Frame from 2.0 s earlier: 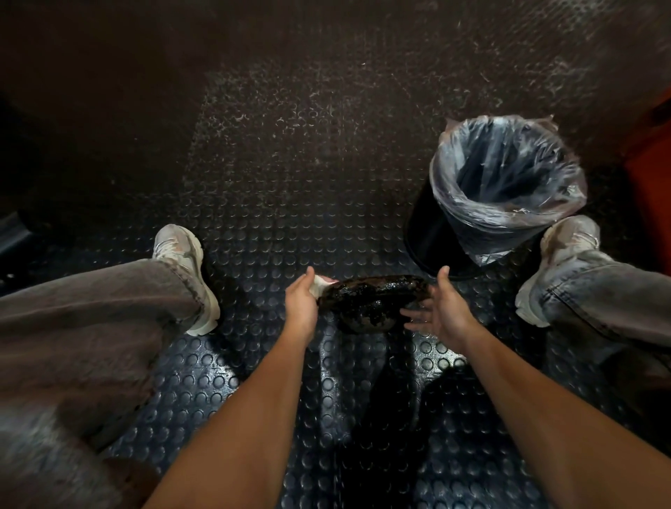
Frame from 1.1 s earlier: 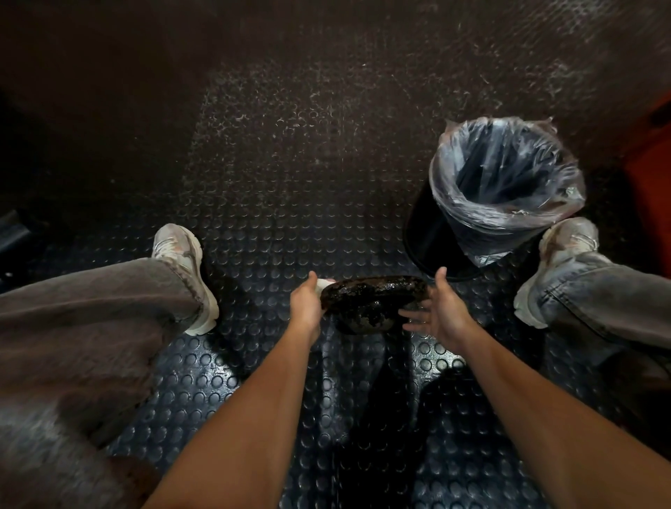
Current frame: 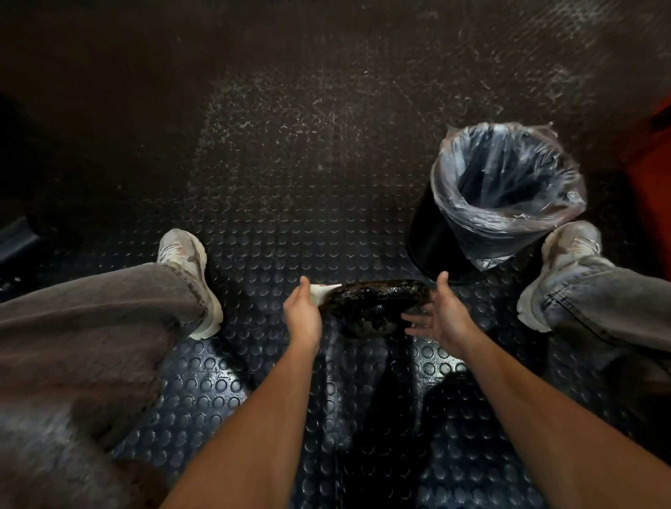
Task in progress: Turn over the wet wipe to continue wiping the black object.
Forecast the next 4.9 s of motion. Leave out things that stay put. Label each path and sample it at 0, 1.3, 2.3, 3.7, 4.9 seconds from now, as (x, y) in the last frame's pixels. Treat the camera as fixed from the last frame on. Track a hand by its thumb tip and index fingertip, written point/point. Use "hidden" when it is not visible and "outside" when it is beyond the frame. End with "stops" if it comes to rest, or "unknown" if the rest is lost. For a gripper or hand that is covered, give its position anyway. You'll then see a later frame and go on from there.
white wet wipe: (321, 292) (324, 290) (323, 292) (335, 282) (322, 292)
left hand: (306, 278)/(323, 291) (310, 275)/(329, 291) (312, 276)/(331, 287) (325, 265)/(346, 281) (308, 277)/(325, 303)

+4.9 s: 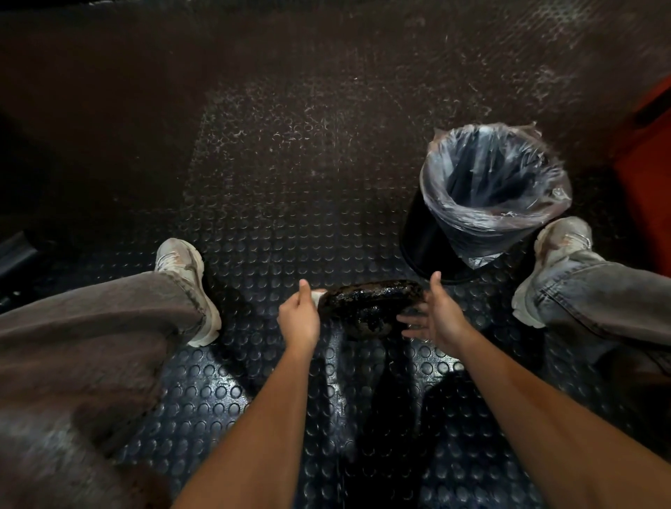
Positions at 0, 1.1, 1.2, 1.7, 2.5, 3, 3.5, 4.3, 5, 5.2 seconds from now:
white wet wipe: (317, 296) (327, 288) (339, 281) (348, 281) (331, 286) (338, 283) (336, 284) (364, 275) (346, 280) (369, 276)
left hand: (302, 281)/(321, 307) (315, 269)/(333, 290) (329, 257)/(347, 284) (344, 256)/(355, 285) (326, 264)/(336, 290) (333, 257)/(345, 284) (332, 258)/(343, 284) (361, 245)/(370, 275) (343, 254)/(350, 282) (372, 247)/(370, 279)

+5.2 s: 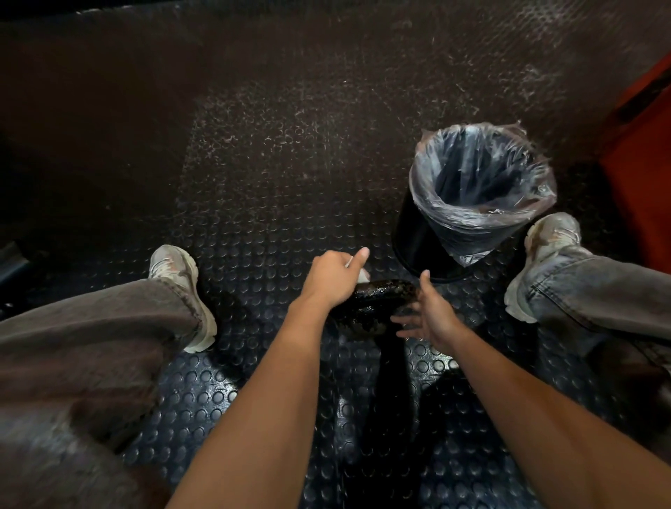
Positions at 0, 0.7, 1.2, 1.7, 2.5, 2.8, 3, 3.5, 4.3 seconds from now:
white wet wipe: (362, 276) (355, 275) (359, 275) (365, 273) (356, 279) (357, 276) (356, 280) (356, 278) (376, 274)
left hand: (363, 247)/(362, 279) (353, 244)/(358, 273) (356, 244)/(362, 274) (362, 245)/(367, 273) (359, 252)/(357, 284) (356, 247)/(361, 274) (360, 254)/(357, 285) (359, 251)/(359, 281) (377, 245)/(382, 273)

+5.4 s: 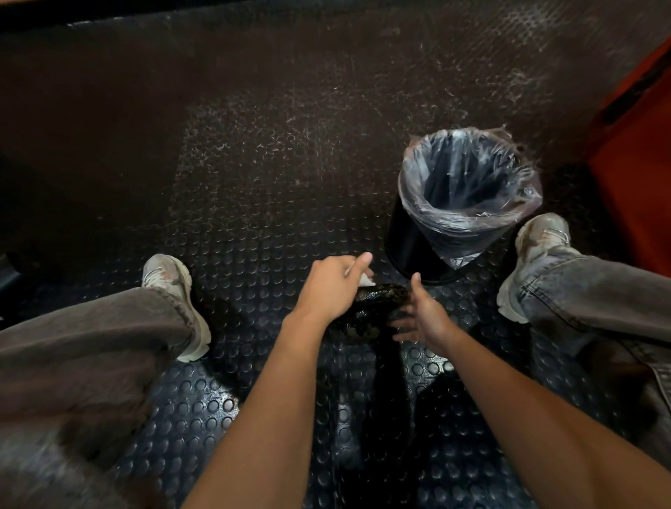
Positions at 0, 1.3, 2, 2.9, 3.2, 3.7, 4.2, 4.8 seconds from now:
white wet wipe: (365, 280) hidden hidden hidden (354, 284) (345, 283) (343, 283) (338, 285)
left hand: (365, 253)/(368, 278) (356, 259)/(355, 284) (384, 261)/(381, 284) (366, 257)/(360, 282) (352, 260)/(363, 279) (341, 256)/(353, 277) (342, 254)/(352, 277) (341, 257)/(345, 282)

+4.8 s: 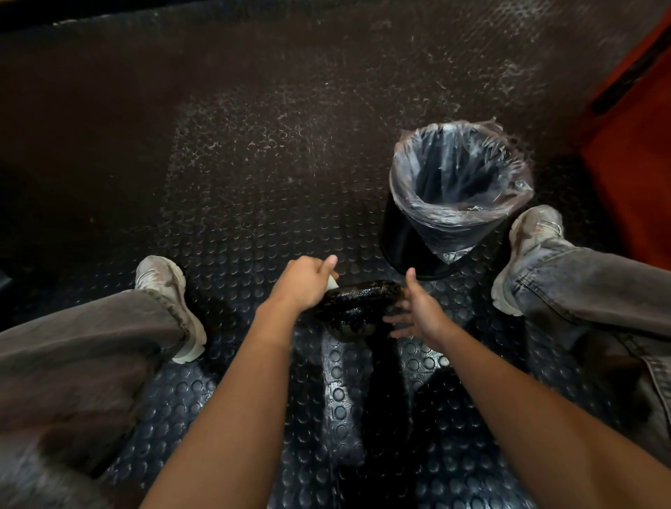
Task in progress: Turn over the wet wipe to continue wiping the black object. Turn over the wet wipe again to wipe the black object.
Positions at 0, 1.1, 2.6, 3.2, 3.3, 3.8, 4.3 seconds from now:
white wet wipe: (331, 282) (358, 250) (402, 298) (399, 301) (397, 307) (394, 312) (397, 303)
left hand: (334, 254)/(338, 279) (325, 211)/(352, 219) (283, 305)/(319, 305) stops
right hand: (409, 267)/(394, 283) (349, 246)/(353, 239) (402, 308)/(400, 285) (399, 312)/(404, 284) (396, 318)/(405, 292) (394, 328)/(403, 296) (397, 326)/(403, 290)

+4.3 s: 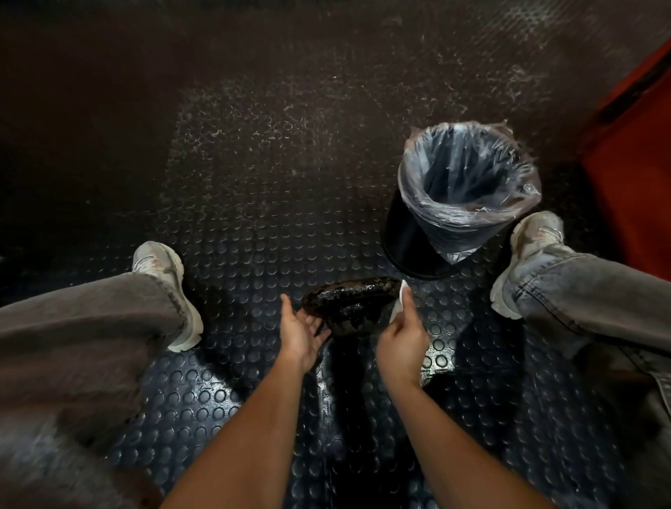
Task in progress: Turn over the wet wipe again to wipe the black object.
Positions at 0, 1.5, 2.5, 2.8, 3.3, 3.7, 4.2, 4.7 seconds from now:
white wet wipe: (399, 300) (402, 308) (408, 293) (404, 301) (403, 301) (397, 307) (390, 313) (398, 307)
right hand: (398, 323)/(406, 287) (407, 327)/(404, 296) (409, 298)/(407, 281) (396, 303)/(399, 292) (403, 302)/(397, 293) (399, 309)/(398, 296) (396, 313)/(396, 303) (399, 315)/(402, 296)

